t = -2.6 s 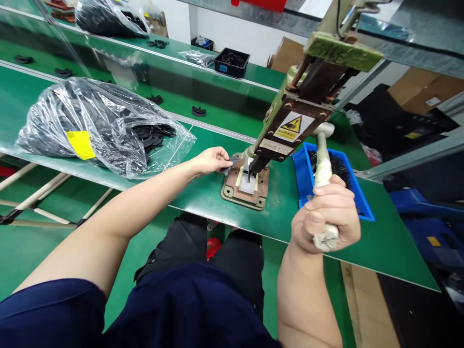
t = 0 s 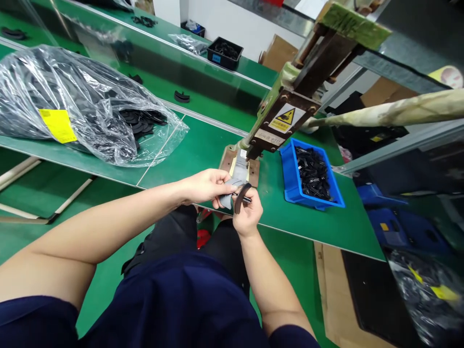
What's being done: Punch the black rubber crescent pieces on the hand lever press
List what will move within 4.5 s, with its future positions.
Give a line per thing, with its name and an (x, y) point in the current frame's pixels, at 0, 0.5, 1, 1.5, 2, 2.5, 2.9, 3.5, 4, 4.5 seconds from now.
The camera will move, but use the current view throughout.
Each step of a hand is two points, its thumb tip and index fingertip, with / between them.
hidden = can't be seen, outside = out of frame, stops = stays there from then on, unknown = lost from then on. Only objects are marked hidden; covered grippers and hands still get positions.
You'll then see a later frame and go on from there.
black rubber crescent piece: (228, 193) (258, 208) (261, 211) (235, 120) (247, 113) stops
thin black strip: hidden hidden hidden hidden hidden hidden (325, 178) (271, 199) (263, 212) (259, 210)
left hand: (243, 190)/(230, 191) (239, 193)/(228, 191) (243, 199)/(235, 195) (225, 128)/(220, 131) (222, 136)/(215, 145) (221, 146)/(215, 150) (221, 145)/(215, 150) (229, 178)/(226, 171) (239, 219)/(246, 209) (241, 216)/(235, 212)
right hand: (234, 196)/(236, 195) (238, 205)/(237, 200) (239, 210)/(239, 203) (256, 214)/(255, 207) (319, 194)/(312, 191) unknown

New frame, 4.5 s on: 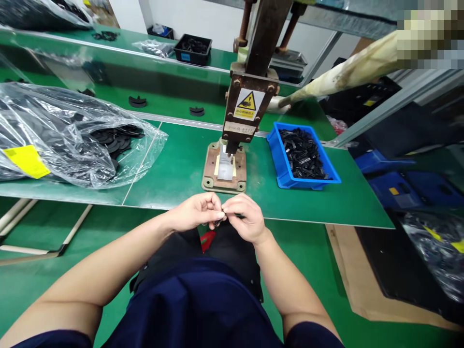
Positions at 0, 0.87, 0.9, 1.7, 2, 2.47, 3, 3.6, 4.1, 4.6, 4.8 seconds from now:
tape-wrapped press lever: (359, 68) (315, 123) (308, 129) (284, 142) (284, 143) (284, 141) (285, 143) (284, 142) (284, 143) stops
clear plastic bag of crescent pieces: (65, 133) (65, 133) (65, 133) (65, 133) (39, 123) (39, 124) (52, 131) (45, 131) stops
thin black strip: (223, 210) (224, 158) stops
black rubber crescent piece: hidden hidden hidden hidden hidden hidden hidden hidden (168, 157) (174, 158) (180, 154)
left hand: (225, 215)/(220, 212) (223, 160)/(224, 162) (223, 160)/(224, 162) (131, 136)/(117, 125) (148, 139)/(137, 129) (138, 146)/(137, 142) (89, 177)/(88, 148) (135, 158)/(137, 146) (156, 155)/(163, 147) (170, 162)/(176, 157) (179, 156)/(179, 156)
right hand: (228, 215)/(224, 212) (333, 110)/(330, 142) (318, 128)/(318, 155) (275, 182)/(280, 188) (274, 182)/(279, 189) (274, 182)/(278, 189) (274, 186)/(281, 188) (273, 183)/(279, 187) stops

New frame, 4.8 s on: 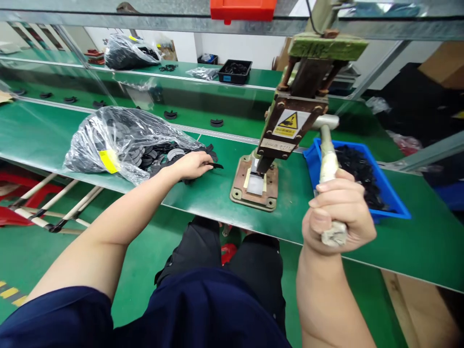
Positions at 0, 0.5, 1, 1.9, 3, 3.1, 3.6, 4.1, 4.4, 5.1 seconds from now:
tape-wrapped press lever: (329, 169) (328, 170) (330, 170) (330, 171) (329, 169) (329, 169) (329, 168) (329, 169) (328, 170) (440, 89)
black rubber crescent piece: (214, 165) (248, 173) (252, 172) (252, 176) (256, 175) (256, 175) (256, 175) (256, 175) (256, 175) (251, 180)
black rubber crescent piece: hidden hidden hidden hidden (210, 162) (211, 163) (242, 164) (248, 168) (247, 169) (238, 178)
left hand: (212, 168)/(212, 167) (253, 170)/(245, 172) (260, 176)/(256, 171) (261, 176)/(252, 175) (208, 169)/(212, 161) (210, 169)/(213, 161) (247, 170)/(239, 167) (255, 172)/(245, 171) (255, 174)/(248, 173) (248, 178)/(238, 180)
right hand: (319, 207)/(318, 216) (316, 209)/(317, 217) (319, 210)/(318, 218) (316, 212)/(318, 219) (315, 209)/(319, 216) (316, 209)/(320, 217) (315, 208)/(318, 215) (319, 207)/(318, 217) (322, 207)/(319, 218) (286, 189)/(297, 179)

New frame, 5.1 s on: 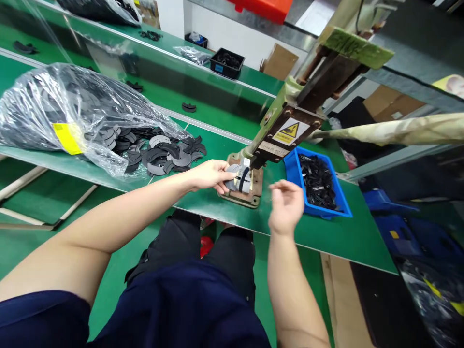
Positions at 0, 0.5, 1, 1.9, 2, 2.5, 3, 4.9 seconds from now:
tape-wrapped press lever: (395, 130) (395, 130) (395, 130) (395, 130) (395, 130) (395, 130) (395, 130) (432, 127)
black rubber crescent piece: (244, 179) (246, 205) (242, 208) (240, 208) hidden hidden hidden hidden
black rubber crescent piece: (232, 176) (234, 208) (239, 215) (242, 209) (234, 181) (238, 125) stops
thin black strip: hidden hidden hidden hidden hidden hidden (325, 199) (243, 172)
left hand: (242, 177)/(230, 178) (249, 206)/(235, 204) (243, 202)/(232, 199) (238, 200)/(227, 203) (230, 178)/(218, 184) (238, 128)/(233, 132) (212, 185)/(211, 181) (237, 171)/(239, 170)
right hand: (278, 190)/(288, 182) (241, 206)/(242, 204) (242, 213)/(243, 207) (246, 216)/(248, 205) (252, 216)/(255, 204) (278, 227)/(277, 220) (321, 199)/(323, 195) unknown

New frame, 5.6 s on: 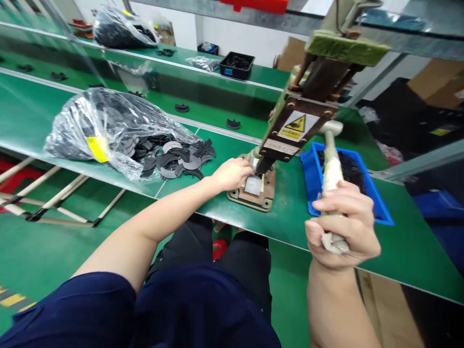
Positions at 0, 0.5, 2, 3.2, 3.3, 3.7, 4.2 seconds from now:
black rubber crescent piece: hidden (190, 163) (249, 173) (254, 176) stops
black rubber crescent piece: hidden (196, 174) hidden (196, 174) (198, 174) (213, 180) (240, 169)
left hand: (249, 174)/(253, 176) (192, 169)/(190, 159) (258, 174)/(248, 171) (194, 179)/(197, 170) (197, 179)/(199, 171) (214, 183)/(207, 182) (246, 172)/(237, 166)
right hand: (306, 220)/(310, 221) (313, 214)/(312, 220) (315, 218)/(314, 223) (311, 216)/(314, 220) (310, 217)/(313, 221) (312, 216)/(314, 220) (314, 215)/(316, 221)

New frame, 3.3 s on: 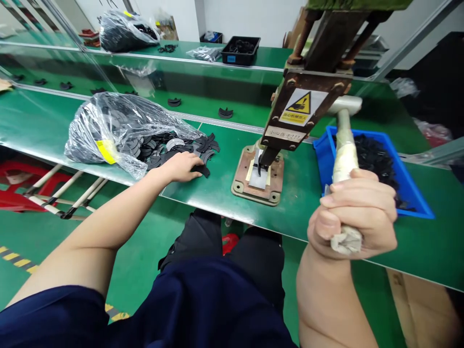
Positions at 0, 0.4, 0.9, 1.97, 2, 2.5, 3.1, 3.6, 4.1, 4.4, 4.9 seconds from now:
tape-wrapped press lever: (345, 159) (345, 161) (344, 160) (345, 160) (345, 159) (344, 160) outside stops
black rubber crescent piece: (260, 168) (260, 168) (260, 168) (260, 168) (260, 168) (260, 168) (244, 172) (245, 204) (239, 205) (242, 212) hidden
black rubber crescent piece: (202, 170) (218, 175) (244, 162) (250, 161) (250, 161) (250, 163) (226, 171) (217, 200) (223, 210) (228, 216) (227, 169)
left hand: (201, 175)/(203, 167) (219, 178)/(212, 178) (251, 165)/(242, 159) (258, 164)/(248, 162) (258, 164)/(247, 162) (259, 164)/(249, 165) (242, 168)/(230, 171) (242, 196)/(232, 197) (236, 193)/(228, 189) (244, 204)/(223, 209) (232, 164)/(225, 172)
right hand: (318, 212)/(324, 216) (321, 210)/(324, 215) (322, 210)/(327, 216) (323, 209)/(331, 220) (323, 210)/(331, 220) (334, 210)/(328, 219) (296, 174)/(310, 166) (237, 201)/(242, 201) (244, 212)/(244, 205) (244, 218)/(244, 210) (267, 216)/(267, 206)

